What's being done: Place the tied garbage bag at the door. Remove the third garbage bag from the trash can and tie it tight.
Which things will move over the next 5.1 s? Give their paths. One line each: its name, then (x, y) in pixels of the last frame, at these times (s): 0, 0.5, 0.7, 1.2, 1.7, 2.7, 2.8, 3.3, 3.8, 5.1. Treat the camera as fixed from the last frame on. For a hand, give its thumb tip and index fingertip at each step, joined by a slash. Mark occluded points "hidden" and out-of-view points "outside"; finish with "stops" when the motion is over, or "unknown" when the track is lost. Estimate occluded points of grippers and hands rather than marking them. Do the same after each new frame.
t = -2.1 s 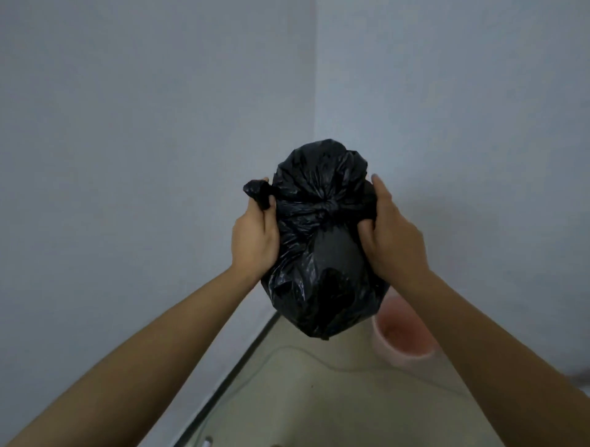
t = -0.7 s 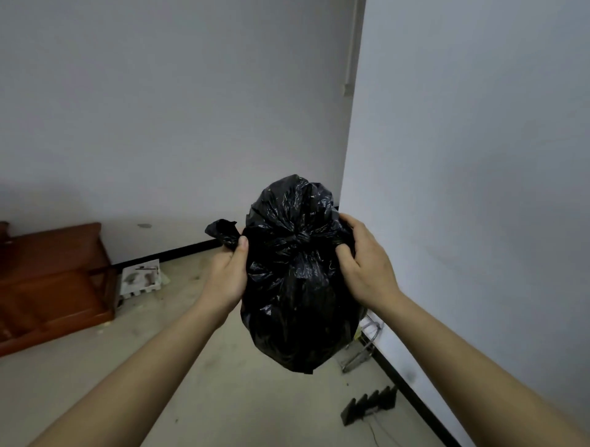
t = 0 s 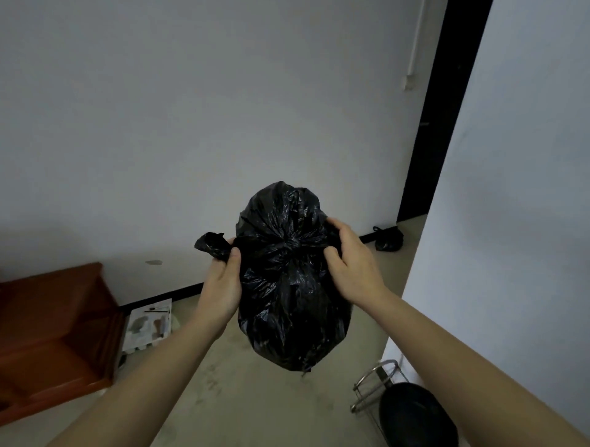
knotted black garbage bag: (290, 275) (300, 166) (323, 161) (363, 136) (377, 160) (366, 236) (367, 236) (370, 227) (380, 178) hidden
left hand: (236, 243)/(250, 237) (279, 155)/(279, 158) (306, 152)/(307, 154) (349, 132)/(351, 137) (366, 153)/(367, 158) (361, 224)/(361, 227) (362, 226)/(362, 229) (361, 216)/(361, 219) (367, 158)/(364, 156) (196, 145)/(174, 132)
right hand: (329, 246)/(328, 218) (326, 160)/(330, 148) (346, 157)/(351, 146) (380, 135)/(385, 128) (389, 158)/(391, 156) (376, 234)/(376, 236) (376, 234)/(376, 237) (381, 225)/(381, 226) (387, 165)/(393, 163) (207, 139)/(195, 124)

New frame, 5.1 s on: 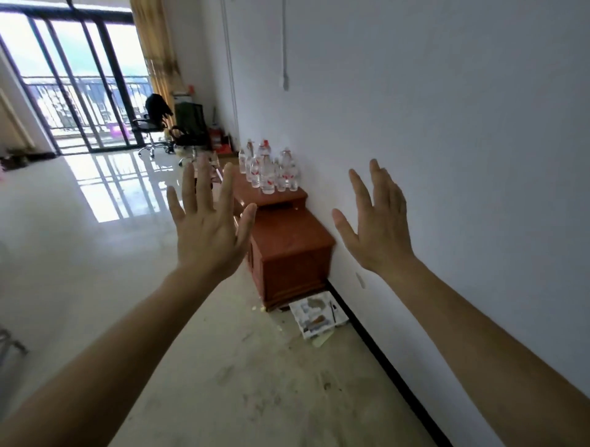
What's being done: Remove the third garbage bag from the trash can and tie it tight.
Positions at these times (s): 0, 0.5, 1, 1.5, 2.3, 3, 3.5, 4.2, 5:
left hand: (249, 204)/(226, 165) (174, 158)/(155, 138) (96, 136)/(79, 120) (114, 125)/(105, 113) (116, 107)/(112, 100) (155, 100)/(155, 96) (175, 108)/(176, 103) (189, 149)/(191, 150) (190, 178)/(186, 180)
right hand: (338, 209)/(355, 172) (223, 154)/(231, 131) (141, 137)/(145, 119) (146, 127)/(151, 113) (138, 110)/(142, 101) (172, 104)/(177, 98) (185, 111)/(191, 107) (195, 155)/(200, 159) (202, 186)/(200, 189)

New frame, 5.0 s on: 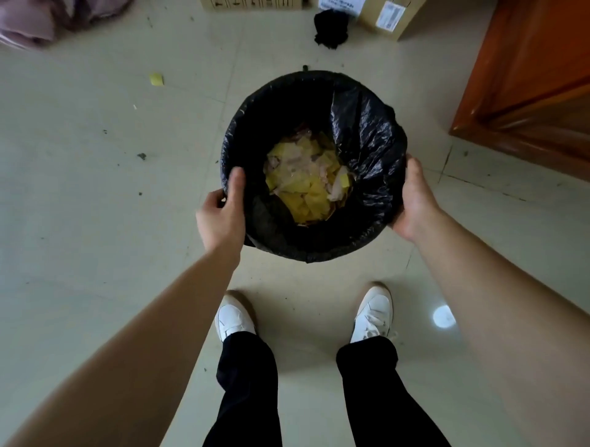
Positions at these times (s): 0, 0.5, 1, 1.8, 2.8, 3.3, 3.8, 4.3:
black garbage bag with yellow scraps: (313, 167) (321, 171) (319, 163) (327, 129) hidden outside (8, 353) (106, 293)
left hand: (236, 173)/(239, 207) (235, 188)/(224, 192) (227, 181)/(224, 177) (188, 107)/(176, 86) unknown
right hand: (403, 154)/(375, 170) (417, 159)/(419, 168) (384, 164)/(428, 149) (451, 111)/(450, 86) unknown

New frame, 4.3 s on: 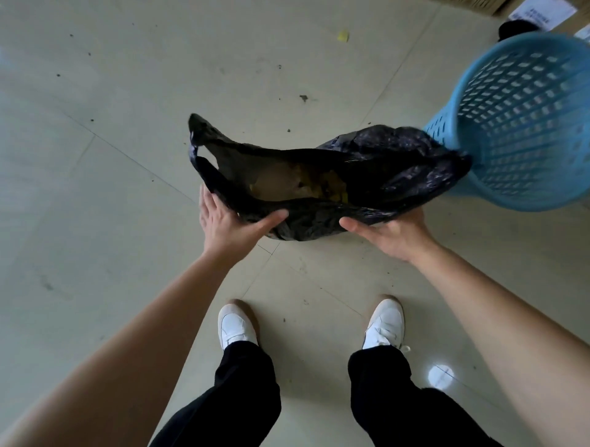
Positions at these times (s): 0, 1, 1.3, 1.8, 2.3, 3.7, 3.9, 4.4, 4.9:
black garbage bag with yellow scraps: (313, 184) (299, 155) (300, 104) (315, 133) (307, 145) (306, 160) (306, 162) (310, 159) (293, 148)
left hand: (284, 208)/(218, 173) (255, 76)/(258, 76) (237, 45)/(256, 48) (293, 110)/(291, 108) (238, 67)/(269, 99) (297, 96)/(309, 108) (292, 92)/(304, 115) (288, 86)/(314, 96) (276, 75)/(285, 92)
right hand: (342, 219)/(363, 181) (332, 88)/(338, 84) (353, 44)/(345, 40) (347, 95)/(348, 88) (317, 121)/(314, 104) (313, 133)/(313, 131) (308, 149)/(316, 102) (356, 42)/(351, 49) (322, 121)/(318, 121)

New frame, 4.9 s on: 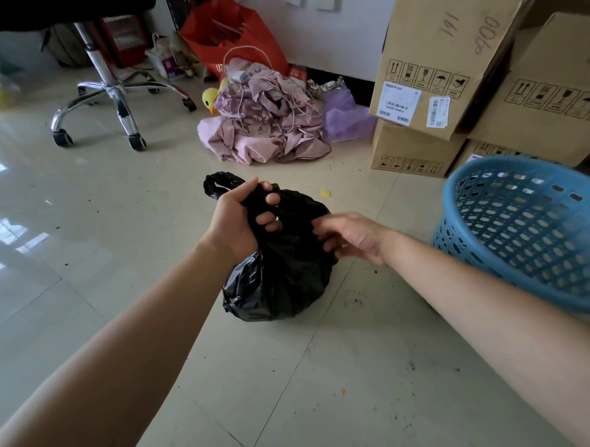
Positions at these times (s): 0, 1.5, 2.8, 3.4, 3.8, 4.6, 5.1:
black garbage bag with yellow scraps: (281, 259) (298, 274) (318, 260) (313, 256) (314, 276) (320, 324) (318, 325)
left hand: (261, 181)/(270, 192) (253, 172)/(269, 204) (292, 195)/(296, 198) (251, 195)/(274, 210) (255, 278)/(255, 294) (288, 274)/(291, 265) (279, 248)/(277, 261)
right hand: (313, 229)/(309, 231) (314, 197)/(310, 214) (333, 203)/(332, 213) (326, 199)/(309, 213) (379, 251)/(377, 270) (322, 265)/(321, 264) (310, 283)/(311, 272)

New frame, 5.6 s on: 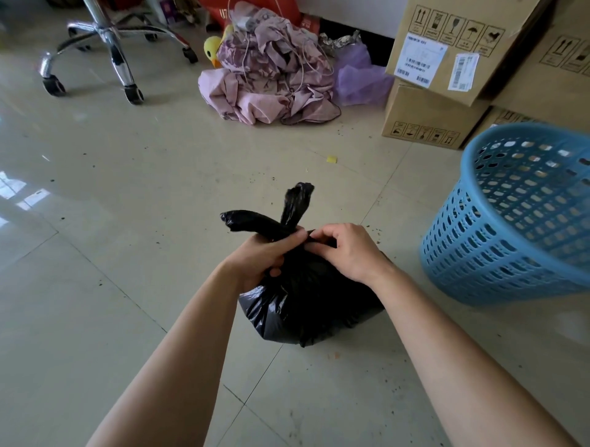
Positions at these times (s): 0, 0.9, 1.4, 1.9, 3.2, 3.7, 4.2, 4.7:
black garbage bag with yellow scraps: (311, 292) (305, 274) (305, 277) (303, 266) (302, 290) (308, 303) (302, 287) (302, 259)
left hand: (306, 233)/(304, 243) (264, 223)/(285, 232) (267, 217)/(289, 222) (274, 219)/(281, 228) (274, 238)/(270, 227) (288, 245)/(272, 233) (277, 221)/(266, 203) (279, 242)/(267, 232)
right hand: (305, 245)/(306, 240) (370, 162)/(362, 172) (322, 207)/(321, 212) (329, 265)/(327, 266) (316, 246)/(307, 251) (298, 255)/(309, 252) (310, 240)/(307, 224) (313, 255)/(314, 245)

